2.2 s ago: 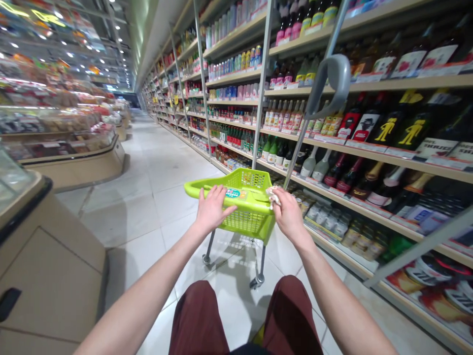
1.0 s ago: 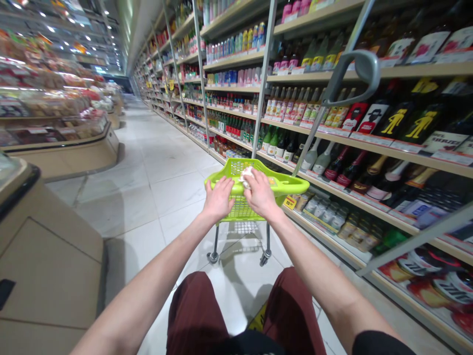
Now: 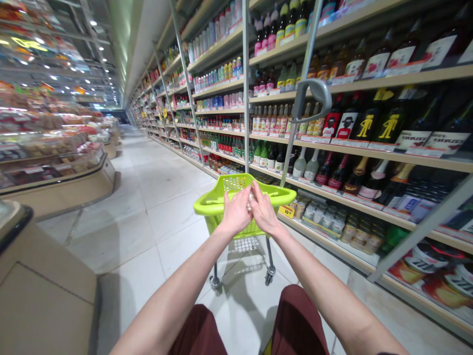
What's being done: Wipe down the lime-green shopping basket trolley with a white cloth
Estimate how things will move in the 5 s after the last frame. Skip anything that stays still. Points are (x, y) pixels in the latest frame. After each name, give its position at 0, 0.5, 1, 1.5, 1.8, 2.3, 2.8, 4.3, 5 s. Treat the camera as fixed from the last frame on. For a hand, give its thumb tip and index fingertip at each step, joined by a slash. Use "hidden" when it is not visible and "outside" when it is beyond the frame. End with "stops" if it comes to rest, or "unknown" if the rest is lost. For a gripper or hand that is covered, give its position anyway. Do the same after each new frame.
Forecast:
white cloth: (250, 200) (234, 201) (221, 203) (237, 204) (230, 204) (218, 204) (220, 205) (221, 212) (246, 214)
left hand: (253, 205)/(253, 187) (235, 206)/(232, 193) (221, 211)/(221, 197) (237, 209)/(236, 196) (229, 210)/(230, 196) (217, 211)/(218, 198) (220, 210)/(221, 198) (221, 217)/(222, 209) (245, 222)/(245, 210)
right hand: (251, 199)/(252, 181) (260, 203)/(260, 191) (257, 206)/(255, 194) (260, 207)/(261, 193) (256, 207)/(256, 193) (265, 206)/(264, 195) (252, 209)/(252, 196) (257, 207)/(254, 196) (264, 218)/(260, 211)

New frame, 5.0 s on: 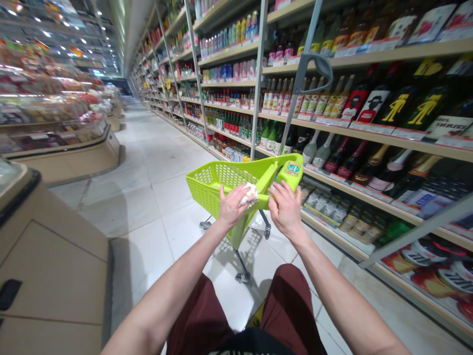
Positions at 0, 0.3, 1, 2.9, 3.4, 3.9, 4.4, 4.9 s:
lime-green shopping trolley: (238, 193) (237, 193) (240, 194) (247, 202) (251, 204) (254, 206) (258, 208) (261, 206)
white cloth: (250, 193) (259, 194) (257, 190) hidden (311, 208) (381, 208) (312, 205) (294, 207)
left hand: (248, 201)/(249, 189) (260, 199)/(260, 188) (258, 195)/(259, 185) unknown
right hand: (270, 199)/(266, 191) (283, 199)/(279, 189) (271, 199)/(269, 190) (264, 216)/(262, 203) (299, 218)/(308, 198) (383, 219)/(376, 200) (309, 212)/(299, 205) (296, 220)/(285, 212)

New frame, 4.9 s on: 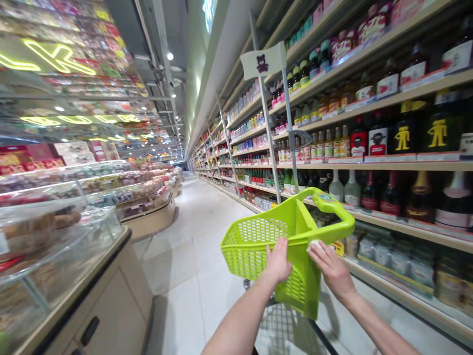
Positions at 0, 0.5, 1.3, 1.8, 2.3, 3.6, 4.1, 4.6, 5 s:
lime-green shopping trolley: (279, 247) (275, 246) (270, 240) (268, 243) (266, 248) (265, 249) (265, 247) stops
white cloth: (316, 248) (320, 234) (299, 263) (302, 275) (296, 286) (299, 238) (295, 262) (282, 270) (262, 254)
left hand: (292, 265)/(288, 240) (285, 261)/(284, 238) (267, 255)/(270, 239) (271, 263)/(271, 242) (296, 281)/(297, 277) (276, 289)/(276, 273) (275, 289)/(277, 273) (266, 288)/(265, 269) (254, 284)/(252, 265)
right hand: (321, 263)/(308, 255) (323, 242)/(312, 233) (305, 272)/(295, 266) (306, 285)/(296, 280) (303, 279)/(298, 270) (302, 250)/(293, 242) (299, 276)/(292, 273) (285, 279)/(278, 274) (265, 264)/(258, 260)

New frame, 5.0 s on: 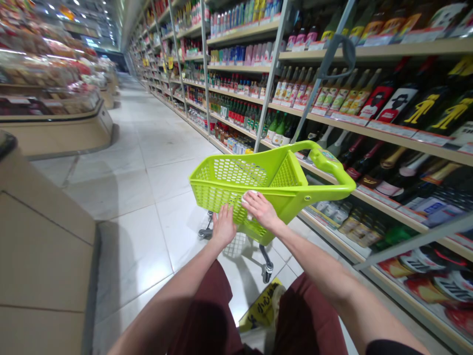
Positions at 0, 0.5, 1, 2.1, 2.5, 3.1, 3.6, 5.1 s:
lime-green shopping trolley: (256, 192) (252, 185) (252, 185) (256, 190) (257, 187) (259, 189) (259, 188) (276, 190)
white cloth: (248, 199) (222, 193) (195, 187) (232, 200) (247, 205) (300, 182) (282, 186) (275, 189)
right hand: (250, 210)/(242, 205) (224, 207)/(216, 202) (196, 199)/(190, 196) (235, 213)/(227, 209) (251, 221)/(242, 216) (299, 191)/(291, 181) (284, 194)/(277, 188) (308, 187)/(302, 183)

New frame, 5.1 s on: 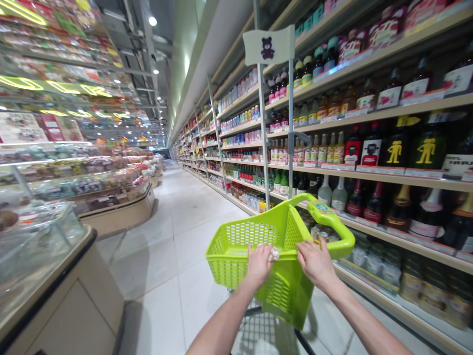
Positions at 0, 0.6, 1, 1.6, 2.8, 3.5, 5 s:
white cloth: (274, 254) (273, 256) (256, 256) (275, 255) (261, 255) (256, 260) (261, 290)
left hand: (270, 260)/(274, 250) (266, 263)/(273, 252) (251, 264)/(258, 252) (275, 270)/(277, 251) (261, 264)/(268, 255) (255, 268)/(262, 259) (255, 303)/(265, 291)
right hand: (301, 251)/(296, 246) (288, 256)/(284, 249) (294, 259)/(288, 252) (290, 260)/(285, 251) (284, 266)/(277, 254) (290, 266)/(283, 254) (300, 254)/(298, 252)

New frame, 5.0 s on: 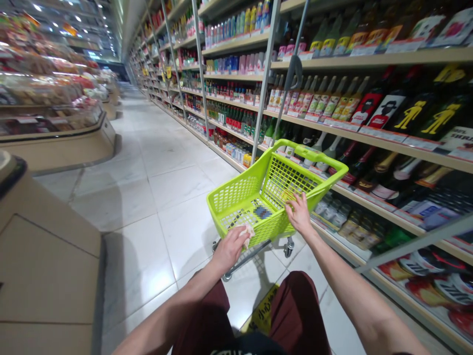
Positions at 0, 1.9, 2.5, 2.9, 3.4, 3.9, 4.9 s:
lime-green shopping trolley: (265, 202) (267, 210) (274, 218) stops
white cloth: (248, 234) (240, 236) (250, 227) (272, 240) (259, 271) (264, 284) (246, 247)
left hand: (240, 243)/(251, 235) (236, 242)/(246, 236) (247, 233)/(254, 225) (259, 239)/(259, 231) (264, 266)/(261, 258) (269, 282)/(266, 274) (245, 277)/(243, 269)
right hand: (287, 205)/(285, 203) (293, 214)/(292, 203) (275, 245)/(275, 227) (279, 242)/(277, 231) (267, 267)/(266, 264) (266, 271)/(267, 273) (244, 264)/(237, 262)

